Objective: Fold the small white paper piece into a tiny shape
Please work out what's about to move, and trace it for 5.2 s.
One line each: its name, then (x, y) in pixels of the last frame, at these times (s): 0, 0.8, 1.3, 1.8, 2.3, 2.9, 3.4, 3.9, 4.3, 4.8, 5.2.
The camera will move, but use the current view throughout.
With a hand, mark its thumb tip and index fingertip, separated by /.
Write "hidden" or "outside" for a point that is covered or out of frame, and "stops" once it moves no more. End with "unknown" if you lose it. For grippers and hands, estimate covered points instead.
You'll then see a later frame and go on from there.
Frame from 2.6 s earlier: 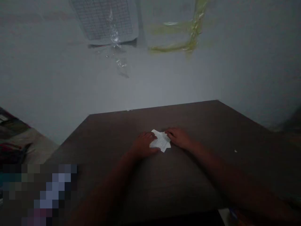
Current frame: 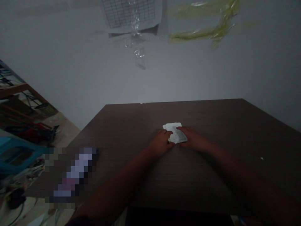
stack of small white paper squares: (174, 133) (167, 123) stops
small white printed paper piece: hidden hidden hidden hidden (166, 123) (173, 146) stops
left hand: (172, 143)/(174, 135) (166, 131)/(166, 128) (164, 129)/(164, 128) (161, 130)/(164, 129) (162, 128)/(164, 129) (170, 159)/(173, 151) (165, 150)/(171, 150) (165, 150)/(170, 143) (165, 152)/(169, 145) (164, 147)/(165, 142) (164, 148)/(166, 142)
right hand: (178, 144)/(174, 130) (171, 132)/(168, 128) (173, 131)/(169, 126) (172, 130)/(169, 127) (175, 128)/(172, 127) (180, 137)/(176, 132) (181, 140)/(183, 140) (178, 144)/(175, 147) (174, 147)/(171, 148) stops

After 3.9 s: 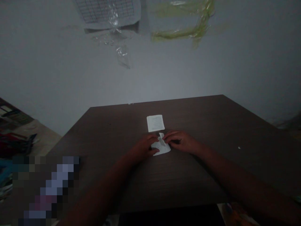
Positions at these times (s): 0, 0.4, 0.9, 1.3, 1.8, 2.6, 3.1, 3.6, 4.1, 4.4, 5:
left hand: (155, 150)/(160, 143) (155, 153)/(159, 145) (154, 148)/(155, 142) (154, 148)/(156, 142) (154, 149)/(156, 143) (153, 149)/(155, 145) (152, 149)/(155, 145) (155, 151)/(156, 147) (155, 151)/(156, 147) (153, 152)/(156, 150) (153, 151)/(156, 150)
right hand: (167, 143)/(164, 146) (164, 146)/(161, 148) (163, 149)/(160, 152) (164, 148)/(160, 150) (164, 147)/(159, 146) (163, 151)/(157, 146) stops

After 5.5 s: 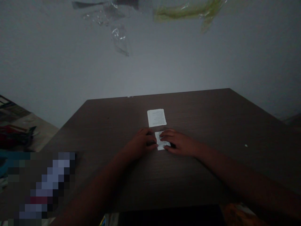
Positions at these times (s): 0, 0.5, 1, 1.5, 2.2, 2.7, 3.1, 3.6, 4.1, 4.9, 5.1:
left hand: (155, 145)/(156, 144) (155, 144)/(156, 139) stops

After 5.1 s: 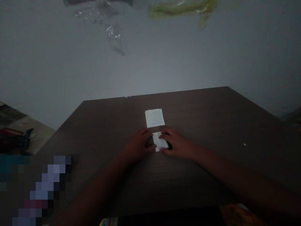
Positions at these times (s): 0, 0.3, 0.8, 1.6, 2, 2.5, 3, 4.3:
right hand: (160, 151)/(157, 140) (159, 145)/(157, 142) (161, 146)/(157, 141) (165, 143)/(162, 144) (164, 134)/(163, 135) (166, 143)/(162, 135) (165, 136)/(163, 136) (167, 145)/(164, 139)

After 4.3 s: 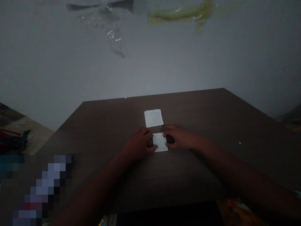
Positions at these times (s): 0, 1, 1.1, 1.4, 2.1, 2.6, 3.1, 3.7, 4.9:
left hand: (155, 146)/(154, 139) (153, 147)/(157, 141) (155, 148)/(160, 144) (158, 150)/(160, 145) (161, 149)/(161, 139) (164, 149)/(163, 135) (165, 148)/(163, 134) (165, 148)/(163, 133) (167, 152)/(166, 136)
right hand: (166, 145)/(163, 139) (168, 149)/(165, 143) (168, 149)/(166, 144) (166, 144)/(167, 141) (167, 135)/(165, 136) (164, 134)/(164, 135) (166, 136)/(164, 138) (168, 140)/(167, 142) (169, 144)/(168, 143)

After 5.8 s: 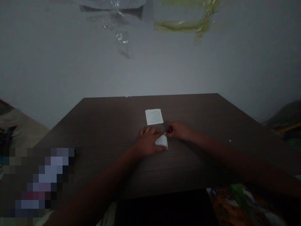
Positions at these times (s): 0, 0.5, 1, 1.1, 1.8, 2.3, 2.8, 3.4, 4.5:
right hand: (167, 135)/(167, 135) (168, 146)/(166, 145) (167, 139)/(168, 138) (168, 144)/(169, 142) (165, 135)/(167, 133) (165, 146)/(167, 140) (168, 152)/(165, 146) (166, 141)/(167, 137) (167, 141)/(170, 139)

